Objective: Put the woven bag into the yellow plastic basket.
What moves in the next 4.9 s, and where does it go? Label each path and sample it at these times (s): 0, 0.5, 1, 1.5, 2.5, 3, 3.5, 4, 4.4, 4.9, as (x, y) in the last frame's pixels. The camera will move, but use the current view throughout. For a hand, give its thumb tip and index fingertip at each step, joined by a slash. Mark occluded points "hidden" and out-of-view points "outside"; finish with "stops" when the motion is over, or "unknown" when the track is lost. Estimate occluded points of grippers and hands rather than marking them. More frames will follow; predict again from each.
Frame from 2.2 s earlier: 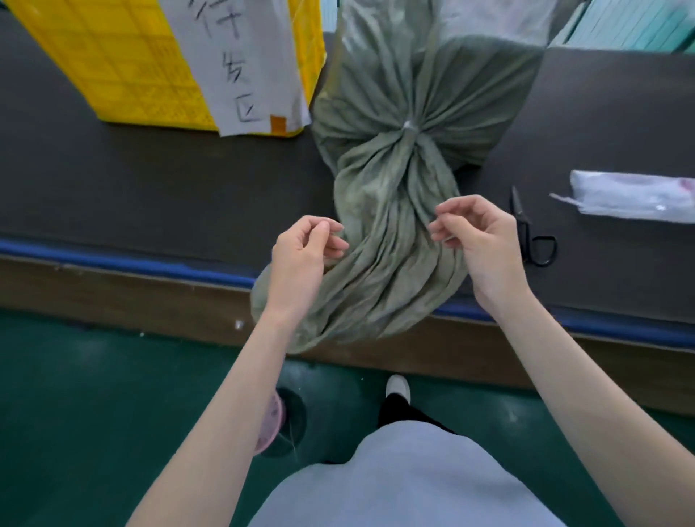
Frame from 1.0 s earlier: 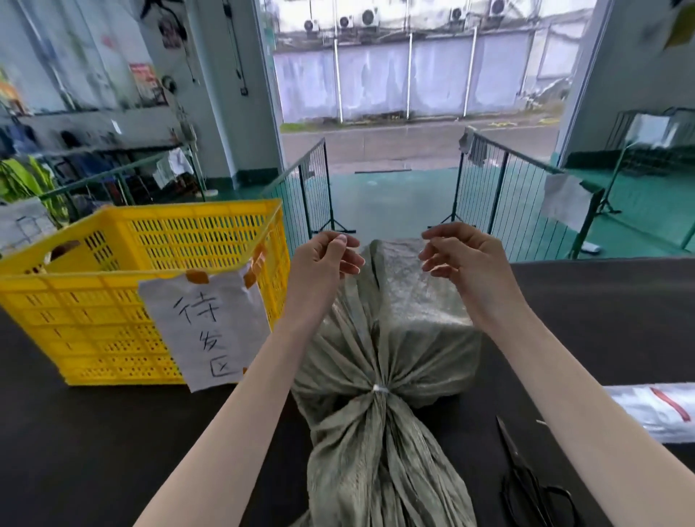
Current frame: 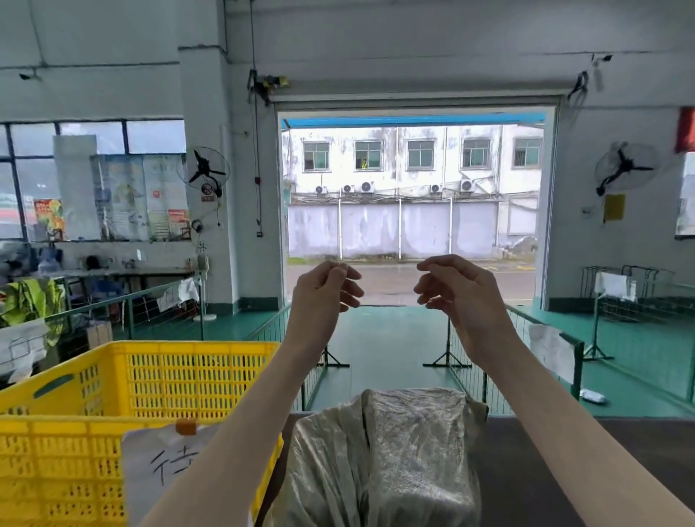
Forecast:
gray-green woven bag: (382, 473) (382, 473) (382, 473) outside (397, 472) outside outside outside outside (420, 405)
left hand: (336, 270)/(359, 280) (361, 357)/(349, 331) outside/(354, 463) (318, 510)/(341, 485) (334, 355)/(332, 354) (331, 408)/(324, 412) (337, 521)/(337, 436) (323, 496)/(335, 453) (332, 431)/(336, 427) (335, 296)/(346, 279)
right hand: (429, 268)/(418, 268) (407, 335)/(400, 333) outside/(382, 446) (432, 514)/(373, 488) (429, 345)/(415, 340) (379, 411)/(386, 405) (394, 501)/(395, 426) (403, 514)/(406, 467) (419, 491)/(428, 453) (433, 353)/(442, 313)

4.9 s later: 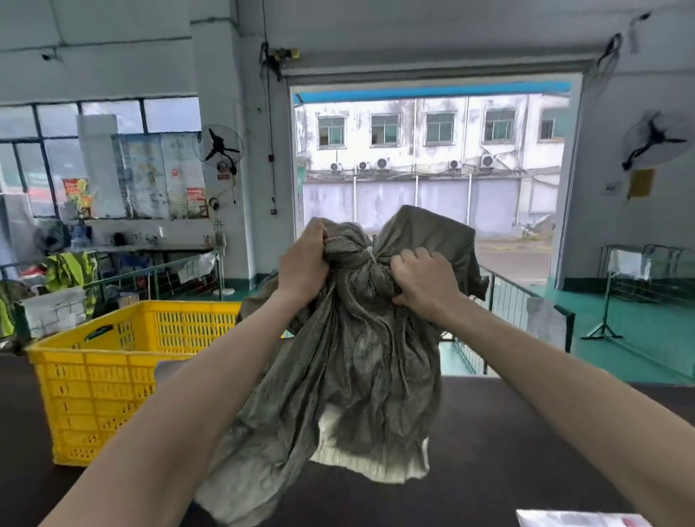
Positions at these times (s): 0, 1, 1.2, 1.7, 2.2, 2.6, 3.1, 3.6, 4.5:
gray-green woven bag: (358, 321) (144, 304) (119, 316) (144, 345) (169, 391) (149, 378) (139, 371) (125, 367) (180, 310)
left hand: (314, 252)/(323, 239) (88, 233)/(94, 218) (79, 244)/(85, 232) (115, 268)/(125, 259) (151, 338)/(146, 334) (122, 339)/(104, 323) (132, 335)/(113, 348) (141, 338)/(122, 328) (152, 286)/(148, 295)
right hand: (392, 298)/(400, 267) (171, 264)/(180, 236) (150, 275)/(162, 250) (176, 294)/(185, 269) (198, 329)/(197, 322) (170, 343)/(202, 341) (148, 378)/(151, 354) (89, 413)/(141, 352) (204, 290)/(205, 274)

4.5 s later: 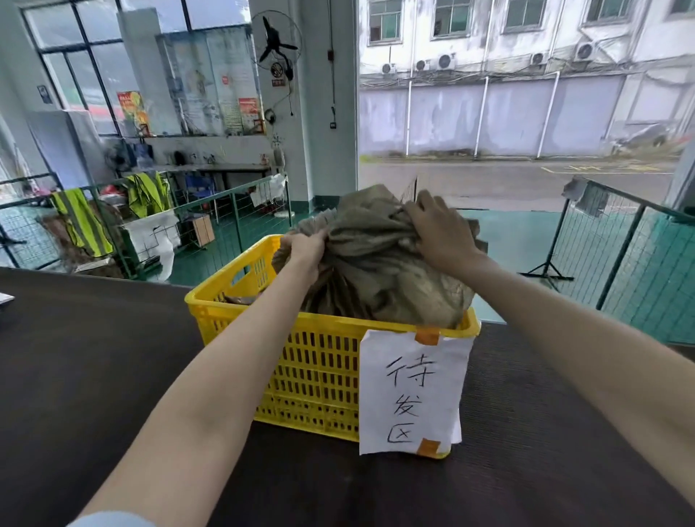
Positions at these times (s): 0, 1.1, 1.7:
gray-green woven bag: (375, 261) (356, 280) (356, 282)
left hand: (325, 225)/(313, 236) (337, 307)/(320, 303) (364, 317)/(357, 324)
right hand: (414, 234)/(412, 210) (427, 323)/(420, 328) (419, 319)/(415, 317)

